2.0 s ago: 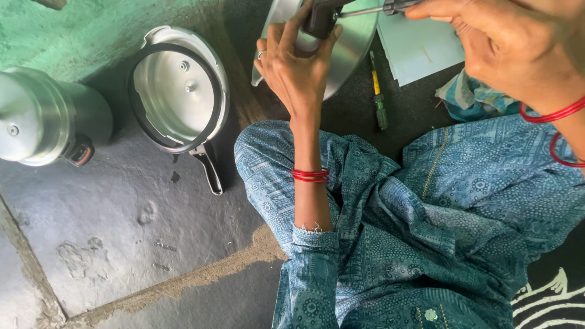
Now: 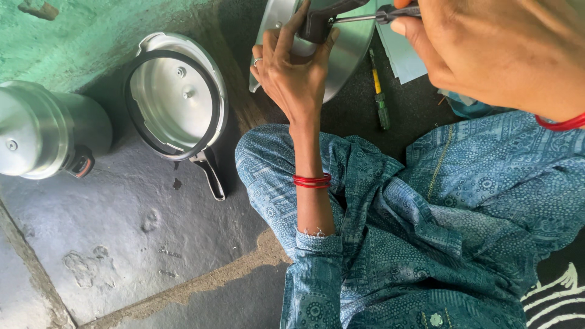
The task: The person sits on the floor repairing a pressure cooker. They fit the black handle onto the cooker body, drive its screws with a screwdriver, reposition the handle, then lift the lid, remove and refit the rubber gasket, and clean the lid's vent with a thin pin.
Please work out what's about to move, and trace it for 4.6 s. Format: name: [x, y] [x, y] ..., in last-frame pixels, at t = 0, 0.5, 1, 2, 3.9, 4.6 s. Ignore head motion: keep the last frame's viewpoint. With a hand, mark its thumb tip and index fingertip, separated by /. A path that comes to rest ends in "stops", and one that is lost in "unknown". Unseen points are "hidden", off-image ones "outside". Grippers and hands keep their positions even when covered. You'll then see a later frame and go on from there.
screwdriver with black and red handle: [384, 15] [371, 20] [387, 14] [387, 21] hidden [390, 23]
right hand: [407, 26]/[429, 15] [395, 32]/[417, 2] [412, 6]/[418, 19] [407, 19]/[418, 5] unknown

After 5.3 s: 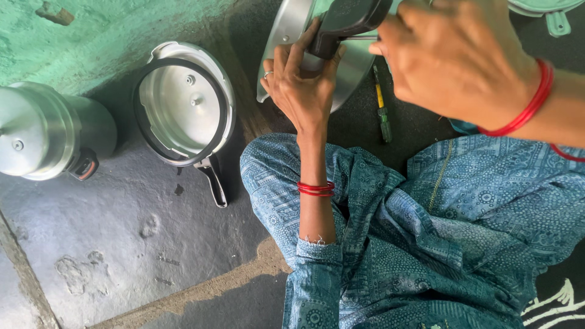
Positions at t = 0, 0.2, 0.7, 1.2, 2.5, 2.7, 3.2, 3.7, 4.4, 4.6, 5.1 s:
screwdriver with black and red handle: [373, 38] [387, 36] [368, 42] [389, 40] [361, 41] [358, 43] [377, 41] [377, 47] [378, 56] [357, 50] [388, 44]
right hand: [384, 45]/[397, 28] [386, 27]/[404, 40] [381, 53]/[394, 33] [384, 32]/[393, 45] [398, 39]/[376, 30] [394, 53]/[393, 48] [375, 41]/[390, 27] [379, 46]/[380, 35] [376, 63]/[370, 43] [378, 62]/[369, 50] [385, 30]/[376, 41]

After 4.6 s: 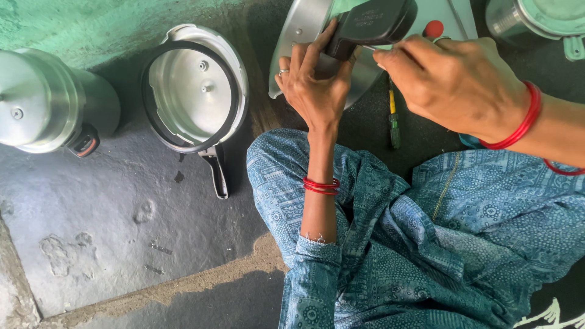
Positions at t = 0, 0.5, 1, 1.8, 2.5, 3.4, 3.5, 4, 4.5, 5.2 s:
screwdriver with black and red handle: [377, 50] [404, 49] [424, 35] [392, 58] hidden [426, 50] [425, 49] [404, 44] [398, 48] [419, 92]
left hand: [358, 53]/[330, 24] [356, 52]/[330, 23] [360, 52]/[332, 25] [357, 54]/[333, 25] [358, 55]/[332, 28] [367, 64]/[344, 20] [365, 63]/[342, 20] [359, 63]/[332, 20] [359, 63]/[332, 20] [361, 63]/[337, 20]
right hand: [397, 64]/[389, 51] [403, 34]/[392, 45] [438, 48]/[399, 37] [400, 62]/[385, 41] [411, 51]/[405, 44] [430, 61]/[407, 46] [433, 55]/[406, 42] [414, 50]/[390, 39] [408, 54]/[387, 44] [396, 53]/[384, 38]

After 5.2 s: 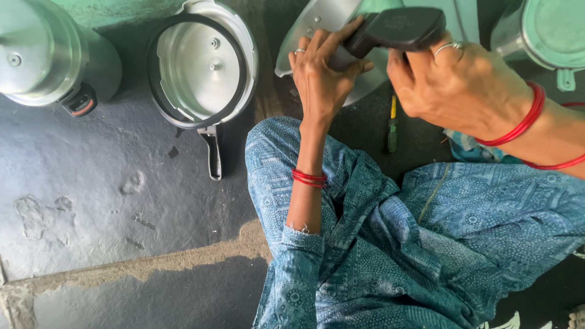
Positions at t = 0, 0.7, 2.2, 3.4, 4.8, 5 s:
open aluminium pressure cooker body with black handles: [340, 42] [341, 30] [347, 52] [361, 51] [382, 40] [382, 38]
screwdriver with black and red handle: [423, 102] [426, 126] [427, 115] stops
left hand: [375, 65]/[359, 18] [354, 83]/[366, 36] [390, 107]/[375, 98] [317, 72]/[282, 55] [344, 74]/[310, 53] [342, 74]/[315, 57]
right hand: [417, 56]/[407, 40] [430, 120]/[434, 117] [422, 94]/[432, 85] [433, 91]/[423, 89] outside outside

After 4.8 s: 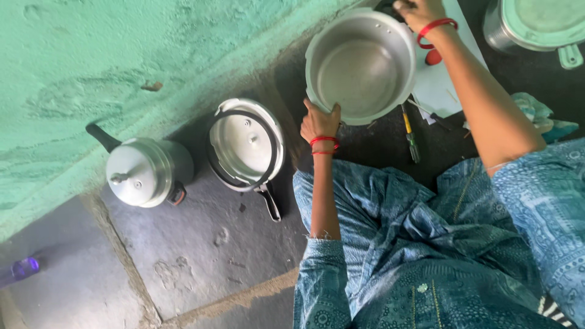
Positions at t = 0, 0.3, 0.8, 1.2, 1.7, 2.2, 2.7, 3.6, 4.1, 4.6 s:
open aluminium pressure cooker body with black handles: [360, 68] [360, 66] [357, 65] [348, 74] [336, 76] stops
aluminium cooker lid with black handle: [248, 143] [248, 143] [248, 143] [248, 143] [248, 143] [248, 137] [249, 139] [244, 131] [418, 61] [516, 80]
black rubber gasket ring: [241, 150] [241, 150] [241, 150] [241, 150] [244, 144] [232, 139] [240, 139] [185, 159] [181, 114] [309, 71]
left hand: [336, 106]/[305, 98] [335, 106]/[312, 98] [353, 105]/[350, 100] [355, 106]/[350, 111] [273, 148]/[269, 144] [258, 144]/[253, 143] [270, 150]/[260, 141] [186, 183]/[184, 174] [238, 138]/[227, 124] [303, 96]/[293, 82]
right hand: [394, 4]/[399, 4] outside/[393, 1] outside unknown

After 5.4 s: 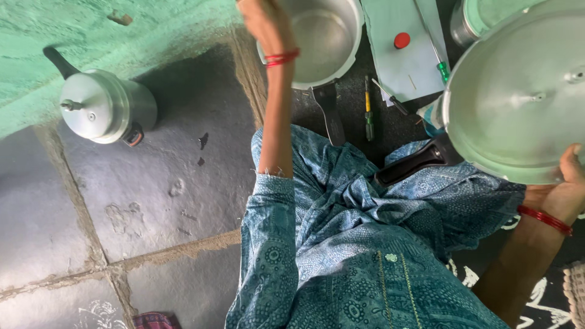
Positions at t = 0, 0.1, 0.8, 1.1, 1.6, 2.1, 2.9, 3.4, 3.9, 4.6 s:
aluminium cooker lid with black handle: [537, 97] [538, 98] [527, 103] [525, 93] [372, 44] [326, 36] [310, 77] [242, 124] [296, 125] [299, 117]
black rubber gasket ring: hidden hidden [409, 24] [401, 31] [395, 46] [386, 65] stops
thin cleaning pin: [410, 80] [410, 80] hidden hidden hidden hidden hidden hidden hidden [346, 85]
left hand: outside outside [405, 65]/[422, 41] [404, 77]/[397, 54] [334, 96]/[344, 91] [325, 96]/[341, 92] [286, 83]/[286, 72] [288, 148]/[277, 138] [343, 145]/[335, 119] [270, 144]/[257, 128]
right hand: [575, 145]/[558, 136] [576, 145]/[563, 136] [565, 153]/[559, 145] [560, 140]/[559, 134] [436, 34]/[435, 44] [342, 142]/[344, 129] [345, 112]/[360, 76] [414, 73]/[416, 71] [379, 88]/[383, 86] [346, 90]/[351, 90]

